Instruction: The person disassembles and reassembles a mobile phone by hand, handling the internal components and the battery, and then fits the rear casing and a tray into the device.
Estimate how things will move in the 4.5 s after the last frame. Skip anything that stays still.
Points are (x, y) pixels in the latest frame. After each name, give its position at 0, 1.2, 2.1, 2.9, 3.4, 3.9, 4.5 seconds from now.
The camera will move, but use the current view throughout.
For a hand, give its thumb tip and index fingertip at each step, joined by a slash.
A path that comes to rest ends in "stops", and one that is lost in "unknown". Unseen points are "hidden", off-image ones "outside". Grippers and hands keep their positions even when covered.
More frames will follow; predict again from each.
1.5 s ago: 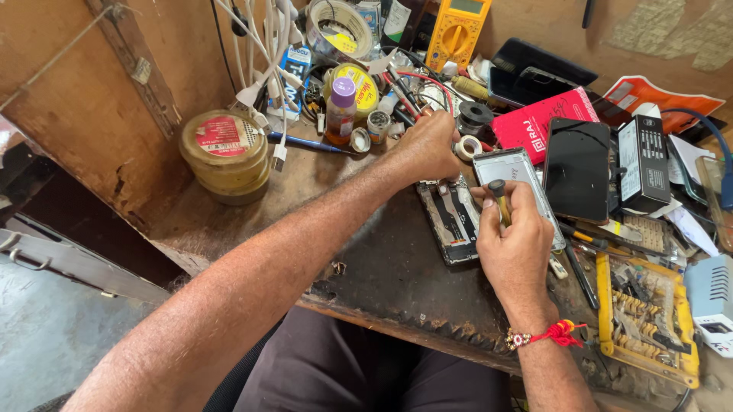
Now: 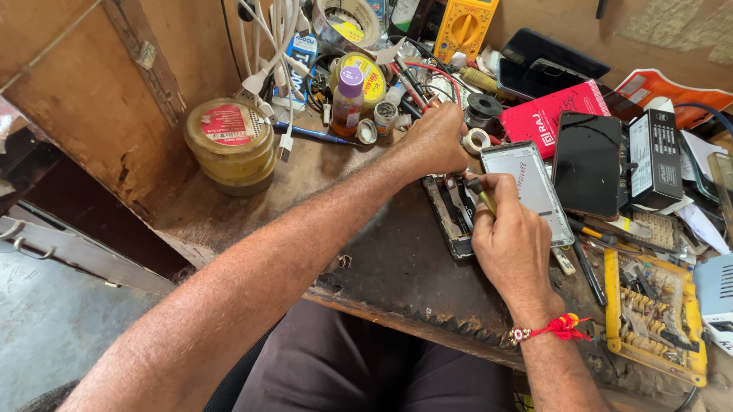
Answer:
yellow precision screwdriver: (486, 200) (496, 211) (583, 207) (525, 204) (501, 196) (482, 193) (503, 201)
left hand: (468, 166)/(456, 135) (456, 162)/(456, 134) (455, 165)/(457, 135) (456, 164)/(458, 135) (463, 164)/(456, 137) (461, 135)/(456, 110) (452, 141)/(457, 140)
right hand: (487, 202)/(487, 183) (500, 205)/(499, 181) (571, 185)/(538, 188) (506, 186)/(502, 172) (484, 196)/(479, 183) (480, 212)/(471, 190) (489, 196)/(482, 182)

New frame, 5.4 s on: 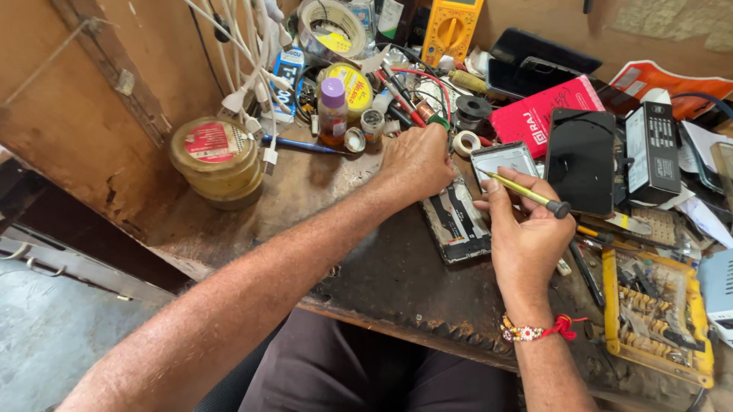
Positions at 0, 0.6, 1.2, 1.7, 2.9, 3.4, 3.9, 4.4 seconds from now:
yellow precision screwdriver: (521, 190) (515, 194) (508, 198) (504, 198) (501, 195) (500, 197) (502, 195) (506, 195)
right hand: (492, 181)/(499, 172) (487, 185)/(490, 182) (480, 187)/(482, 191) (476, 189)/(477, 185) stops

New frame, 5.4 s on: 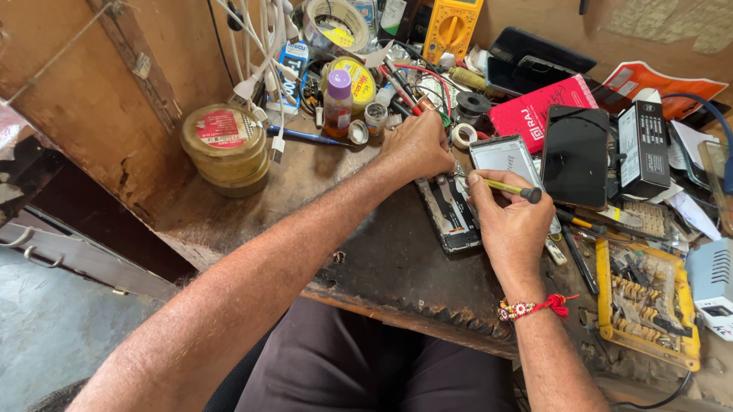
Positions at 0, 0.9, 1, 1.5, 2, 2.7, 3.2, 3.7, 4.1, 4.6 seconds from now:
yellow precision screwdriver: (503, 187) (501, 187) (501, 186) (502, 188) (514, 189) (504, 191) (495, 191) (472, 195) (453, 191) (495, 197)
silver phone rear casing: (510, 181) (510, 181) (510, 181) (510, 181) (510, 181) (503, 188) (492, 194) stops
left hand: (447, 167)/(439, 155) (447, 170)/(439, 157) (446, 169)/(440, 157) (449, 171)/(438, 154) (446, 169)/(437, 153) (448, 171)/(438, 154) (447, 168)/(438, 154) (446, 163)/(442, 156) (443, 125)/(437, 124) (417, 146)/(414, 146)
right hand: (473, 176)/(472, 175) (472, 176)/(471, 175) (472, 175)/(471, 174) (472, 177)/(473, 176) (486, 173)/(484, 171) (495, 167)/(488, 168) (485, 171)/(480, 172) (464, 186)/(461, 181) (457, 200)/(451, 190) (495, 176)/(487, 171)

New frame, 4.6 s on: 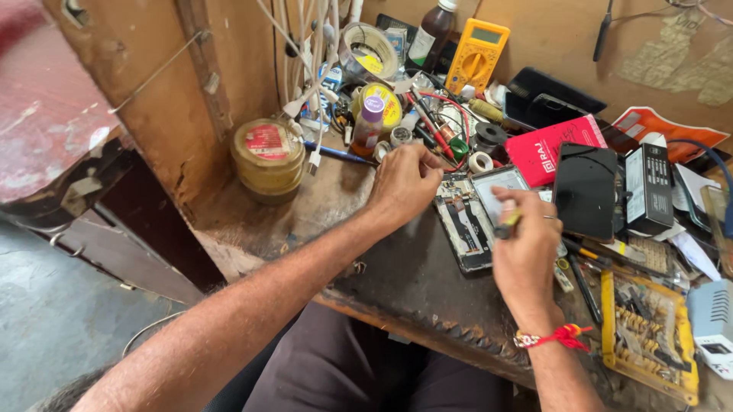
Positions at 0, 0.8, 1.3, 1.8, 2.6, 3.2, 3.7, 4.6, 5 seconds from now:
yellow precision screwdriver: (512, 219) (554, 203) (494, 233) stops
left hand: (436, 167)/(433, 167) (454, 213)/(431, 173) (453, 196)/(453, 167) (453, 201)/(455, 175) (450, 205)/(452, 185) (451, 207)/(454, 187) (448, 205)/(449, 184) (447, 201)/(448, 180) (461, 179)/(449, 166)
right hand: (509, 200)/(501, 195) (539, 206)/(564, 235) (488, 189)/(487, 185) (479, 199)/(481, 200) (494, 192)/(499, 194) (474, 205)/(484, 205) (482, 202)/(481, 197) (505, 188)/(505, 188) (496, 187)/(494, 185)

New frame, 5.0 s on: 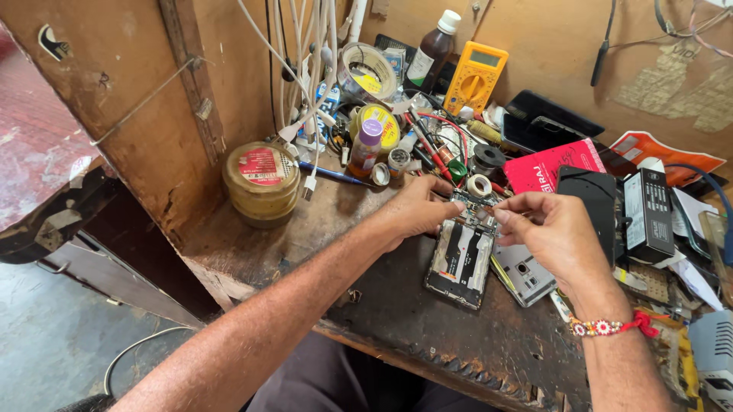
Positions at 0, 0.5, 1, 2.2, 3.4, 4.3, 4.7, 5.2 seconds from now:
opened phone body with exposed circuitry: (464, 250) (462, 253) (463, 254) (451, 231) (454, 236) (455, 234) (453, 234) (459, 238)
left hand: (464, 205)/(451, 191) (478, 221)/(463, 217) (477, 220)/(463, 220) (457, 195)/(453, 193) (458, 195)/(454, 188) (457, 194)/(452, 185) (460, 196)/(455, 188) (467, 222)/(465, 199)
right hand: (500, 215)/(498, 213) (487, 222)/(487, 210) (493, 223)/(495, 221) (488, 219)/(493, 220) stops

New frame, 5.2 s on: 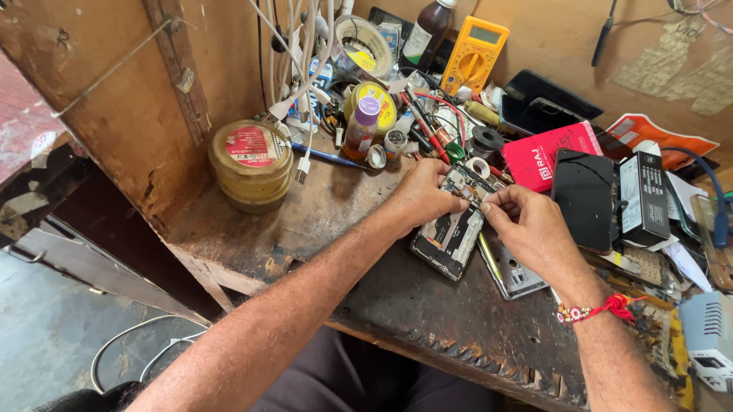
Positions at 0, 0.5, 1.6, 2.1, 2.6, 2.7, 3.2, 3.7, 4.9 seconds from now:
left hand: (465, 207)/(463, 184) (463, 205)/(464, 183) (477, 207)/(464, 186) (477, 207)/(460, 185) (479, 206)/(462, 180) (480, 204)/(460, 179) (477, 202)/(453, 177) (476, 205)/(452, 178) (455, 182)/(453, 172)
right hand: (486, 208)/(493, 209) (484, 206)/(492, 206) (482, 210)/(490, 209) (483, 209)/(490, 208) (484, 207)/(490, 207) (486, 205)/(490, 206) (487, 205)/(490, 207) (481, 206)/(487, 206) (490, 225)/(496, 217)

